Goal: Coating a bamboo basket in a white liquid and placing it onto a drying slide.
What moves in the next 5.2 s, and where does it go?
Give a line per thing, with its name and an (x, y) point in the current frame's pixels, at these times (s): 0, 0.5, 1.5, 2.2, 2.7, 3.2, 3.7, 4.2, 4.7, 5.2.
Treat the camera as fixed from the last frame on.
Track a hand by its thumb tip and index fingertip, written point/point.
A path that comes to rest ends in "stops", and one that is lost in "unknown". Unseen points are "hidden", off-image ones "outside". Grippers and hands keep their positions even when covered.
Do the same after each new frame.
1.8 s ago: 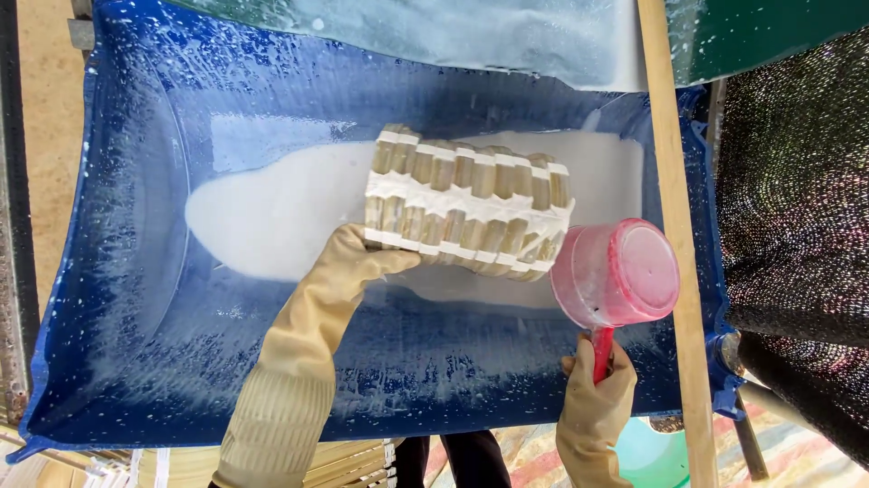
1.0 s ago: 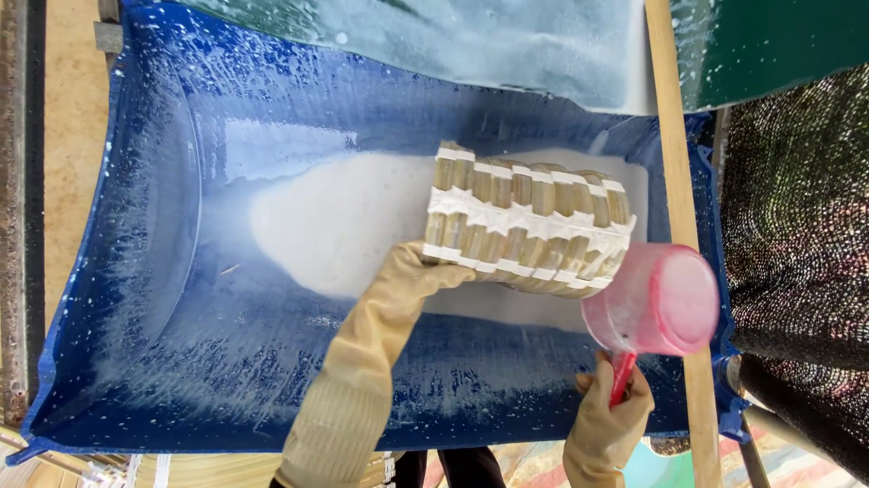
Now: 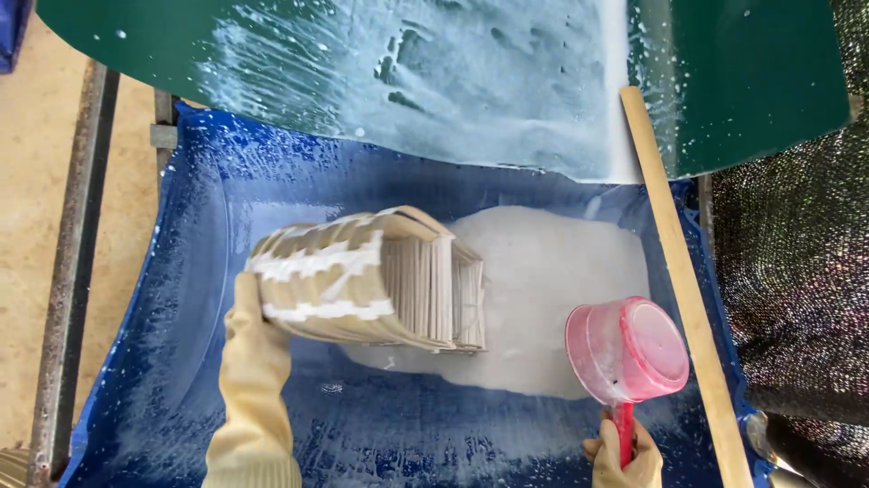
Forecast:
U-shaped bamboo basket: (369, 281) (356, 285) (347, 293) (350, 294) (350, 294) (346, 294) (353, 290) stops
pink plastic scoop: (627, 352) (575, 363) (524, 341) (525, 305) stops
left hand: (282, 310)/(267, 285) (252, 342)/(234, 307) (227, 306)/(239, 301) (204, 301)/(244, 293) (231, 301)/(252, 306) (220, 300)/(246, 303) (264, 320)/(231, 301) (261, 319)/(236, 308) (255, 315)/(236, 307) (214, 313)/(245, 304)
right hand: (608, 422)/(612, 412) (607, 424)/(605, 426) (555, 410)/(567, 390) (463, 277)/(474, 289) (466, 284)/(474, 291) (467, 304)/(472, 312) (468, 287)/(475, 290) (466, 270)/(473, 278) (479, 267)/(480, 277) (471, 290)/(473, 300)

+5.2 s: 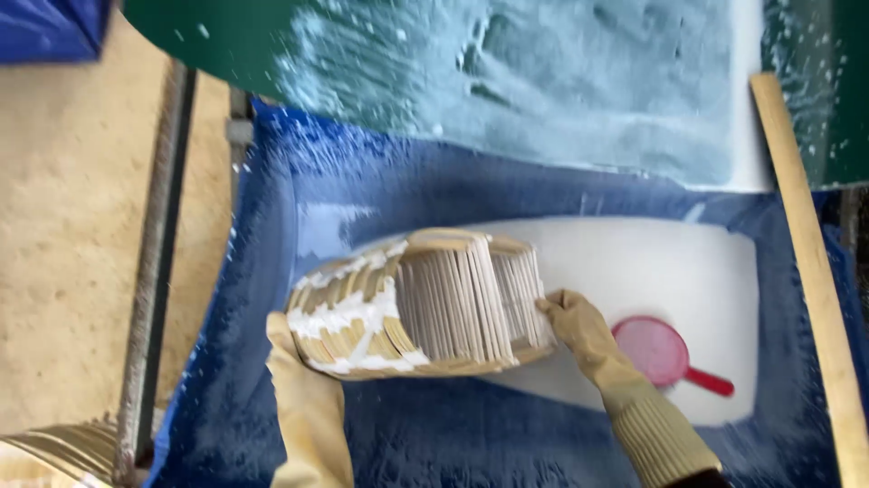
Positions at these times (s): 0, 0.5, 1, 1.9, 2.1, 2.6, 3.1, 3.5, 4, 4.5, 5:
pink plastic scoop: (650, 352) (654, 363) (654, 368) (626, 305) (583, 293) (646, 280) (631, 325) (543, 270) (667, 319) (629, 326) (529, 269)
left hand: (280, 321)/(310, 311) (273, 322)/(308, 303) (261, 321)/(293, 313) (293, 322)/(313, 318) (282, 320)/(311, 312) (315, 328)/(302, 322) (336, 337)/(291, 324) stops
right hand: (543, 307)/(542, 317) (651, 367)/(691, 340) (664, 399)/(675, 392) (640, 348)/(619, 353) (589, 337)/(584, 331) (646, 338)/(658, 326) (658, 362)/(643, 369) (564, 326)/(570, 311) (664, 362)/(682, 355) (666, 366)/(649, 373) (568, 330)/(579, 304)

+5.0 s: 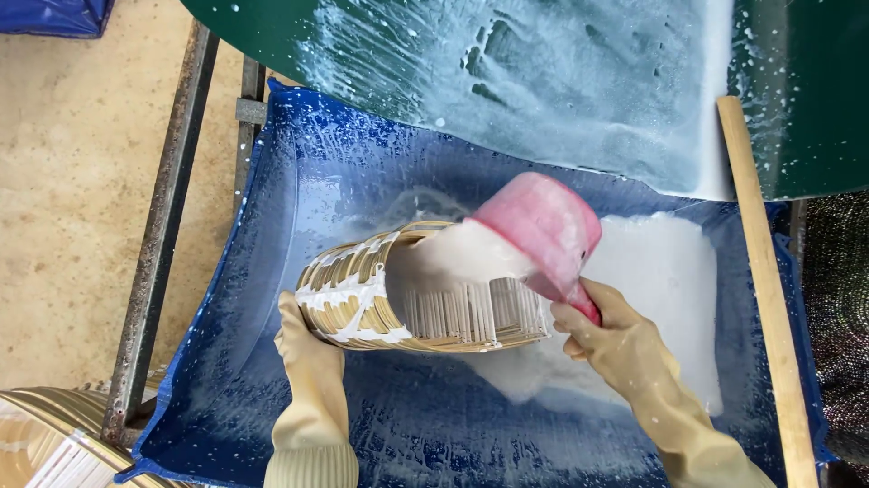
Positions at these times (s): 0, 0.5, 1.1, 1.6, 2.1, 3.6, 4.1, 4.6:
U-shaped bamboo basket: (421, 293) (419, 293) (456, 271) (482, 293) (497, 276) (388, 309) (369, 326) (337, 324)
pink plastic scoop: (538, 233) (668, 311) (678, 283) (672, 194) (704, 202) (511, 229) (589, 283) (629, 311)
left hand: (348, 316)/(303, 300) (342, 321)/(301, 294) (366, 308)/(364, 291) (412, 338)/(428, 318) (414, 332)/(435, 292) (291, 340)/(260, 306) (256, 312)/(272, 307) (211, 330)/(243, 315)
right hand: (559, 310)/(569, 291) (649, 350)/(666, 357) (712, 347)/(674, 348) (771, 278)/(719, 301) (767, 300)/(749, 290) (546, 299)/(549, 285) unknown

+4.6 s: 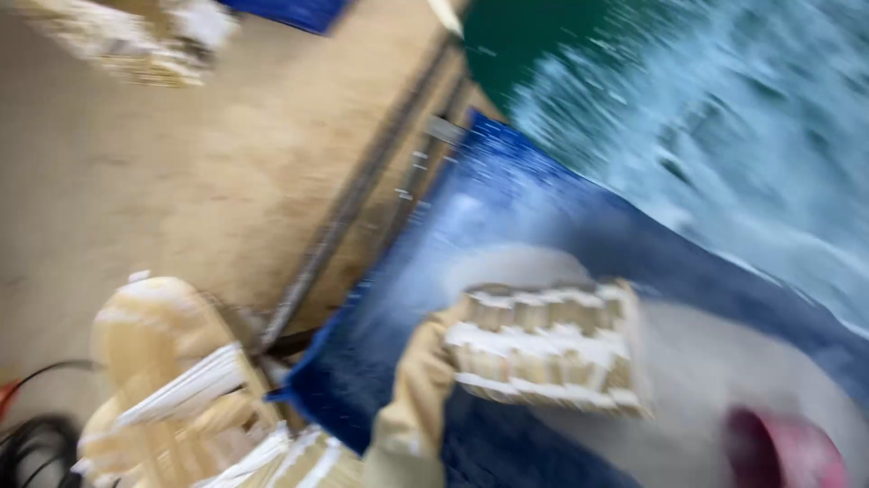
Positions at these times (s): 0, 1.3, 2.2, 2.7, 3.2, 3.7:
U-shaped bamboo basket: (546, 347) (609, 358) (718, 369) (722, 396) (716, 377) (736, 384)
pink plastic scoop: (785, 451) (802, 376) outside outside outside outside
left hand: (443, 312)/(461, 308) (513, 309)/(525, 315) (634, 402)/(645, 376) (636, 375)/(636, 348) (663, 326)/(636, 340) (663, 310)/(662, 322)
right hand: (776, 476)/(780, 476) (826, 477)/(839, 452) outside outside outside outside

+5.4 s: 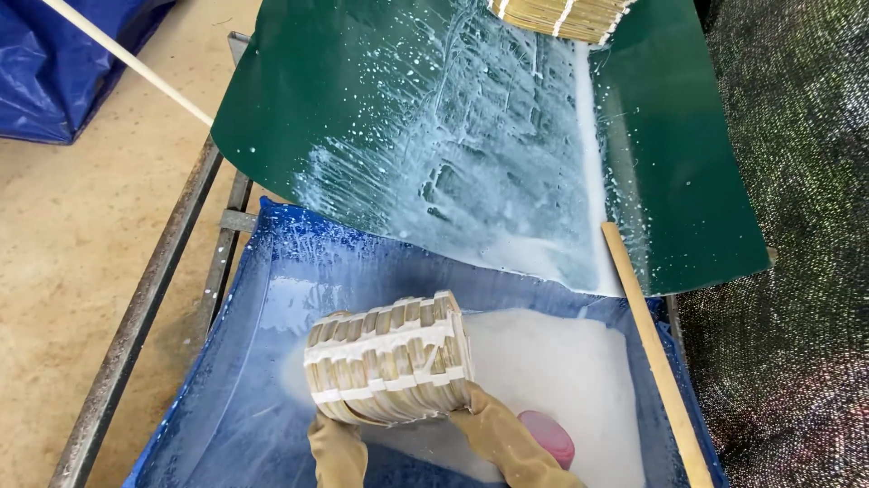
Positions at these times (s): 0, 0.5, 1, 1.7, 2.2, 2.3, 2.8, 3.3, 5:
U-shaped bamboo basket: (388, 361) (408, 362) (389, 364) (469, 329) (501, 207) (504, 185) (514, 152) (514, 152) hidden
left hand: (356, 418)/(336, 403) (357, 423)/(334, 402) (329, 416)/(317, 397) (296, 357)/(312, 338) (294, 354)/(313, 335) (294, 348)/(312, 331) (308, 343)/(322, 330) (316, 339)/(331, 327) (335, 347)/(348, 337)
right hand: (453, 414)/(443, 390) (438, 460)/(446, 409) (437, 449)/(437, 427) (498, 334)/(488, 319) (511, 163)/(514, 164) (508, 143)/(503, 140) (545, 251)/(547, 244) (527, 389)/(515, 403) unknown

